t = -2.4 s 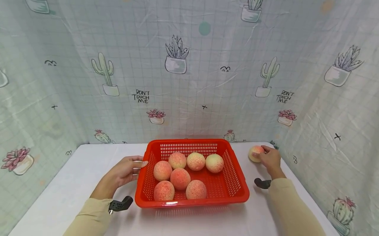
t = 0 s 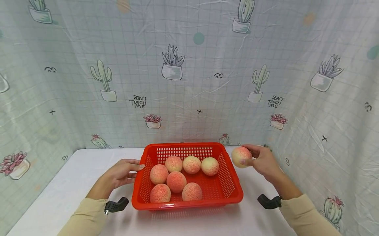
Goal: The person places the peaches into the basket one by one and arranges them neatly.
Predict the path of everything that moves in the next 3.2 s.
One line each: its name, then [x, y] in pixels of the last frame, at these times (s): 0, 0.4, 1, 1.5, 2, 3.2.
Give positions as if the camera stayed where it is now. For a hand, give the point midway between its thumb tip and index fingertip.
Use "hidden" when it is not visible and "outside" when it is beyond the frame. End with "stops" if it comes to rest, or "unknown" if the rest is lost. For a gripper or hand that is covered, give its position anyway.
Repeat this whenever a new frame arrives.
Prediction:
yellow-pink peach: [242, 157] [236, 160] [227, 167] [219, 172] [214, 176] [209, 183]
right hand: [241, 154] [234, 156] [224, 163] [217, 169] [213, 173] [204, 182]

